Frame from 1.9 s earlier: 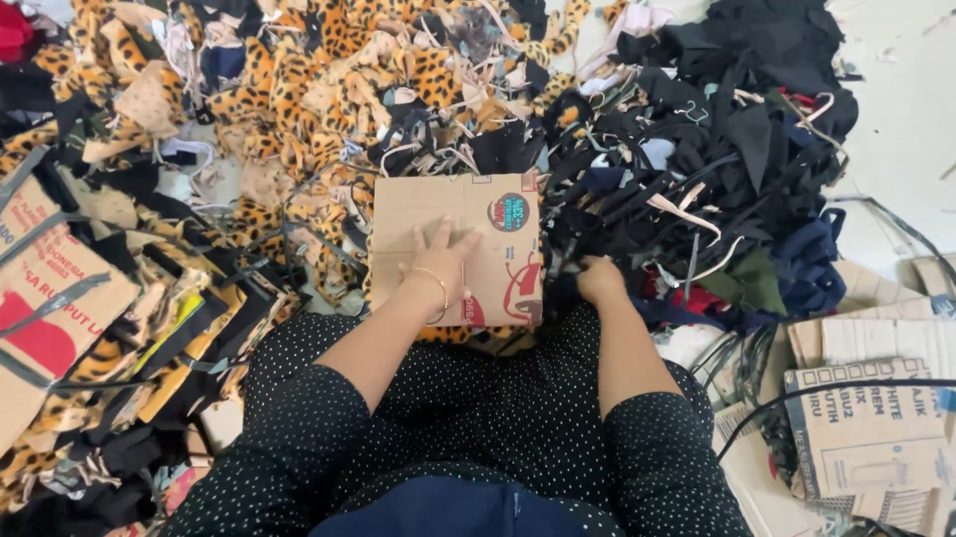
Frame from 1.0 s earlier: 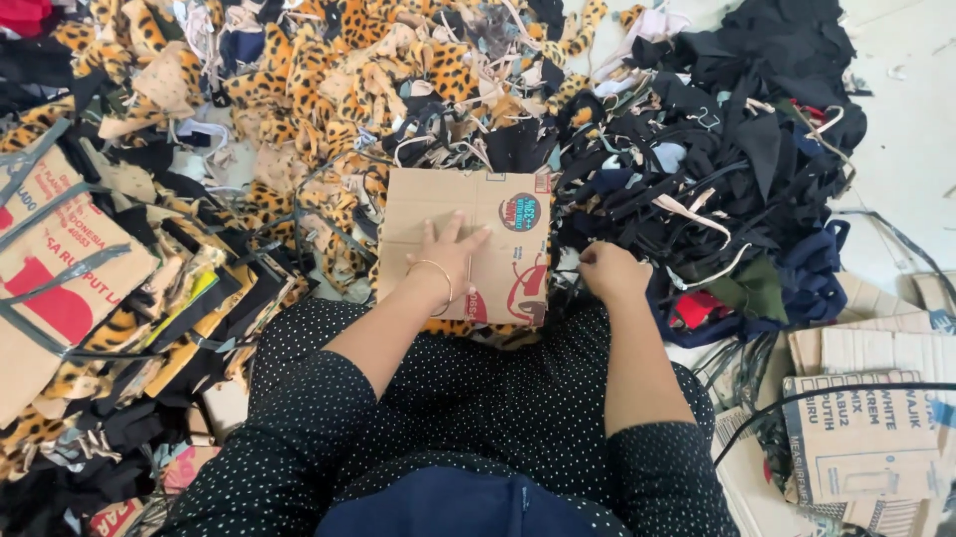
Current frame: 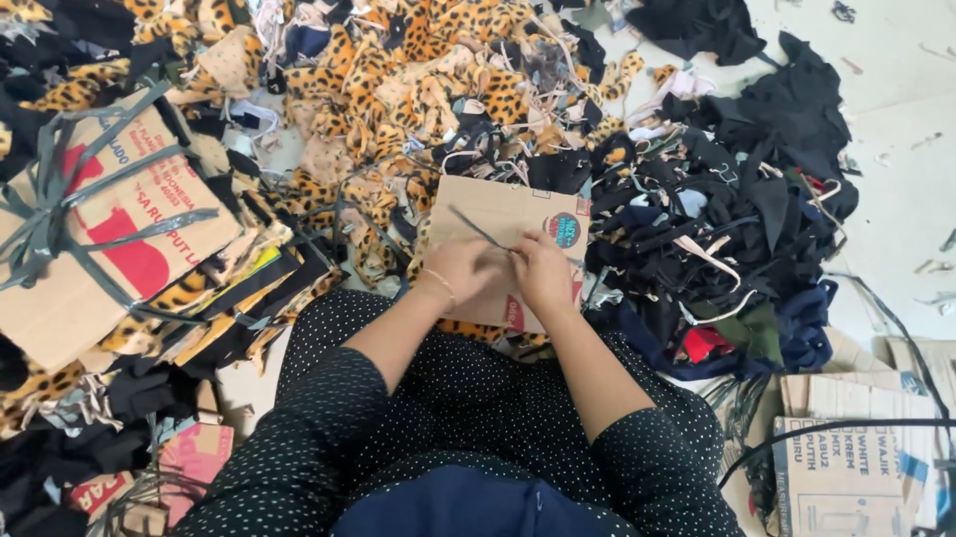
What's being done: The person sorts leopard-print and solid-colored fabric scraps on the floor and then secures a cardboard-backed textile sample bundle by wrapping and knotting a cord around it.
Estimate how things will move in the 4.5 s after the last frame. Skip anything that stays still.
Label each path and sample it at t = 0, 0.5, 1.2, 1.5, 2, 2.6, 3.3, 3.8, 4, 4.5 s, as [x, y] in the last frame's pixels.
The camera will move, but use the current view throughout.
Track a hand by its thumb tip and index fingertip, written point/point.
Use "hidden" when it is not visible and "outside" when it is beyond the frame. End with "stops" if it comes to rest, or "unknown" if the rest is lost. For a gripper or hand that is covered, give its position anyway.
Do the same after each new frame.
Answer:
dark gray plastic cord: [500, 245] [494, 254] [509, 254] [511, 256] [512, 256] [512, 257] [514, 241] [525, 224] [525, 236] [544, 243]
left hand: [494, 268]/[493, 244] [399, 258]/[401, 256] [445, 271]/[437, 275] [452, 266]/[435, 277] [423, 271]/[431, 269] [429, 253]/[423, 260] [495, 217]/[488, 218] [531, 252]/[510, 204] [543, 253]/[534, 210] [535, 225]/[528, 250]
right hand: [512, 257]/[510, 251] [508, 263]/[510, 257] [525, 268]/[525, 261] [526, 272]/[527, 265] [525, 271]/[526, 265] [525, 272]/[527, 266] [530, 267]/[531, 260] [567, 243]/[562, 240] [538, 252]/[535, 250] [569, 229]/[568, 236]

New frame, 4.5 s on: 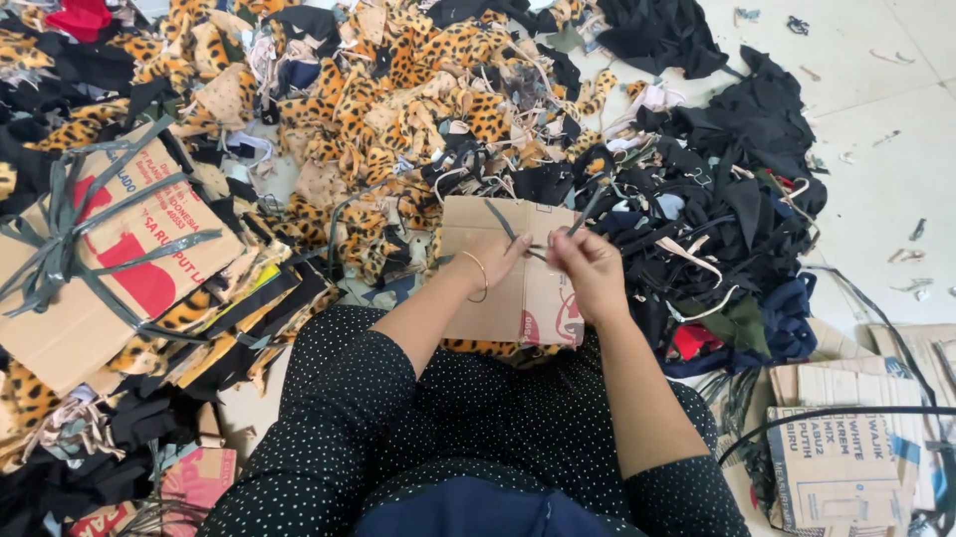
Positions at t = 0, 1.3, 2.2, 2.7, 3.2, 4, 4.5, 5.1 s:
dark gray plastic cord: [535, 252] [527, 248] [500, 262] [500, 263] [503, 262] [508, 256] [522, 265] [520, 266]
left hand: [526, 236]/[520, 261] [509, 259]/[521, 251] [459, 259]/[449, 258] [489, 248]/[477, 247] [477, 263]/[481, 259] [511, 273]/[500, 276] [508, 273]/[506, 276] [504, 276]/[500, 276]
right hand: [558, 237]/[558, 244] [539, 240]/[542, 249] [559, 245]/[565, 258] [515, 267]/[545, 263] [518, 266]/[545, 268] [513, 265]/[539, 267] [552, 256]/[566, 249] [536, 249]/[530, 262]

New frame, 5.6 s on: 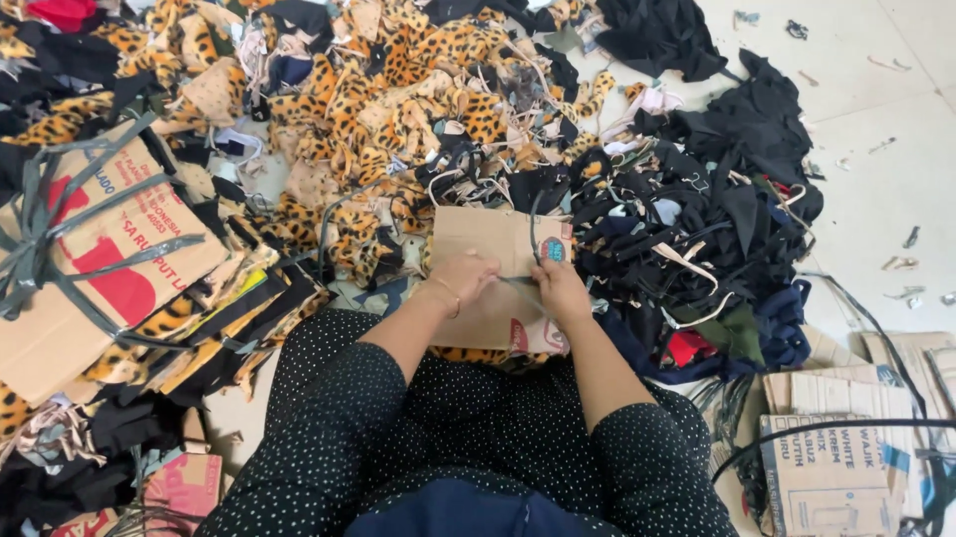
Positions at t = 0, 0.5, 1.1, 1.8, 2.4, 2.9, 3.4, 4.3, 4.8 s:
dark gray plastic cord: [515, 279] [516, 272] [510, 250] [503, 272] stops
left hand: [493, 275]/[495, 276] [503, 259]/[504, 268] [511, 275]/[508, 262] [498, 283]/[494, 264] [496, 277]/[494, 278] [501, 286]/[493, 285] [488, 289]/[478, 285] [471, 265]/[426, 279] [449, 274]/[444, 285]
right hand: [531, 270]/[538, 278] [526, 266]/[525, 281] [506, 246]/[508, 251] [506, 274]/[509, 273] [506, 281]/[503, 277] [512, 282]/[504, 276] [523, 272]/[529, 268] [559, 283]/[572, 297] [563, 294]/[566, 297]

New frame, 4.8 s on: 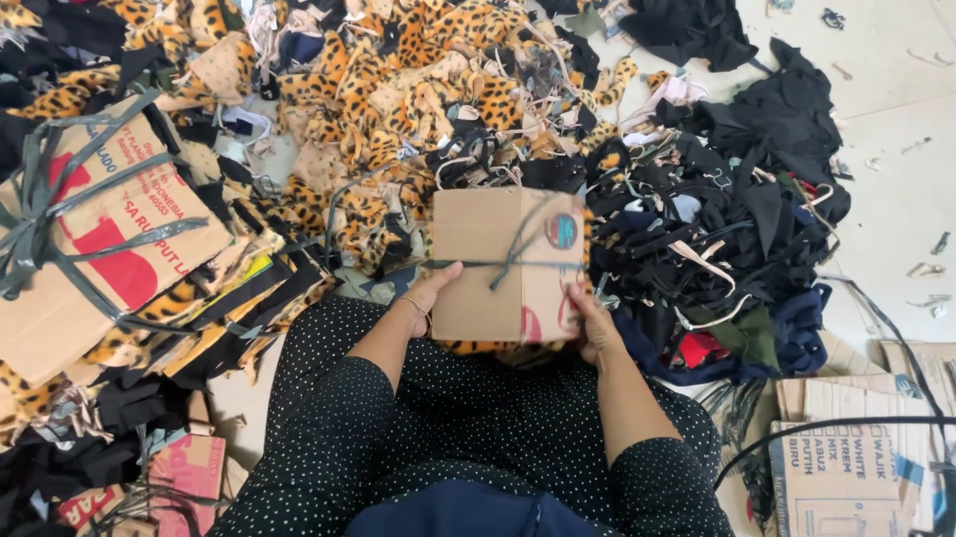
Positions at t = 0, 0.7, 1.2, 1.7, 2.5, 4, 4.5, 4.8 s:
small cardboard-backed fabric bundle: [508, 267] [515, 250] [515, 238] [514, 239] [515, 261] [523, 263] [524, 273] [518, 284]
dark gray plastic cord: [508, 264] [515, 229] [507, 212] [508, 216] [526, 246] [542, 226] [538, 252] [532, 287]
dark gray plastic cord: hidden hidden hidden hidden hidden [398, 201] [538, 230] [522, 257]
left hand: [459, 264]/[453, 274] [463, 257]/[467, 271] [457, 244]/[473, 267] [458, 248]/[470, 267] [473, 271]/[468, 287] [366, 188]/[378, 189] [511, 251]/[510, 250] [506, 274]/[503, 278]
right hand: [574, 288]/[577, 291] [558, 317]/[548, 311] [513, 349]/[514, 334] [534, 326]/[537, 325] [585, 303]/[604, 287] [555, 286]/[570, 248] [550, 288]/[556, 247] [547, 289]/[534, 260]

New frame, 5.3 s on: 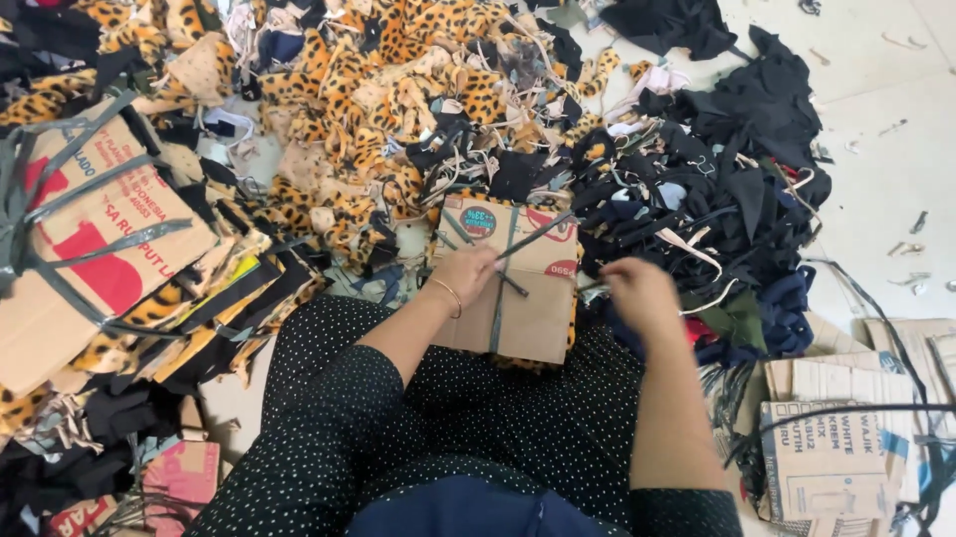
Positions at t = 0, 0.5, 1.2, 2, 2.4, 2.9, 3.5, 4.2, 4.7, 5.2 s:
dark gray plastic cord: [526, 242] [506, 270] [528, 267] [519, 259] [506, 267] [500, 268] [509, 259] [511, 268] [510, 265] [504, 256]
left hand: [498, 264]/[496, 263] [524, 287]/[519, 268] [533, 254]/[515, 269] [509, 254]/[502, 243] [457, 256]/[443, 240] [457, 251]/[444, 246] [519, 236]/[519, 246] [501, 277]/[502, 274] [517, 271]/[509, 264] [512, 256]/[507, 248]
right hand: [614, 283]/[605, 277] [506, 267]/[494, 262] [545, 282]/[538, 283] [531, 247]/[533, 255] [546, 262]/[547, 269] [531, 258]/[532, 263] [504, 277]/[513, 274] [522, 284]/[520, 271] [518, 267]/[524, 263] [514, 287]/[515, 280]

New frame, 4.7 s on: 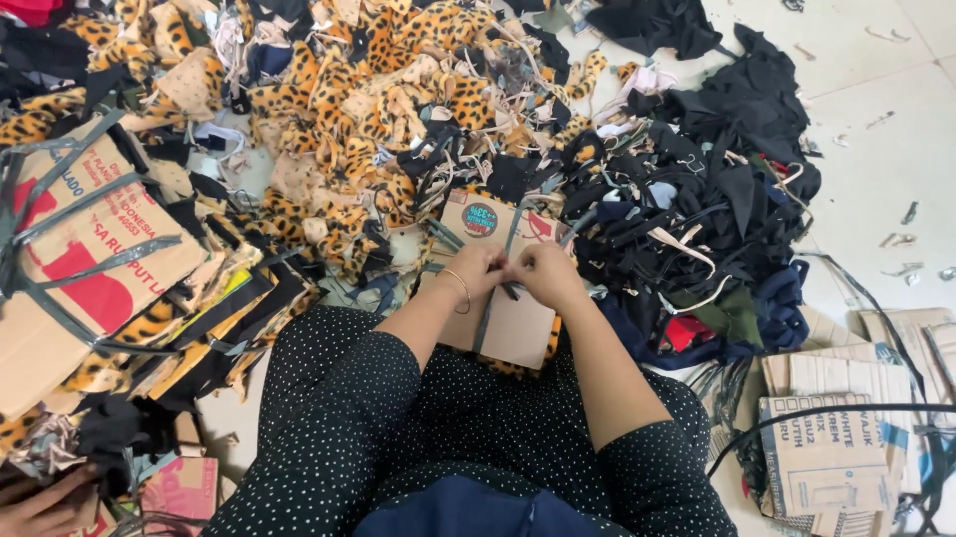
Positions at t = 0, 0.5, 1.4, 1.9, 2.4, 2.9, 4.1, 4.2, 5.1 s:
dark gray plastic cord: [487, 306] [487, 306] [487, 306] [487, 306] [487, 306] [487, 306] [496, 303] [493, 300] [503, 288]
dark gray plastic cord: [505, 270] [498, 261] [489, 257] [493, 259] [503, 265] [503, 273] [498, 277] [496, 274] [518, 274]
left hand: [512, 276]/[504, 269] [506, 261]/[501, 253] [491, 257]/[491, 251] [494, 262]/[488, 254] [495, 261]/[488, 257] [488, 259]/[482, 261] [440, 224]/[428, 262] [443, 225]/[427, 264] [529, 279]/[523, 237]
right hand: [512, 272]/[518, 267] [509, 292]/[510, 285] [501, 263]/[497, 266] [502, 265]/[500, 259] [525, 267]/[532, 265] [529, 277]/[533, 276] [574, 261]/[554, 280] [564, 258]/[554, 276] [559, 255]/[563, 261]

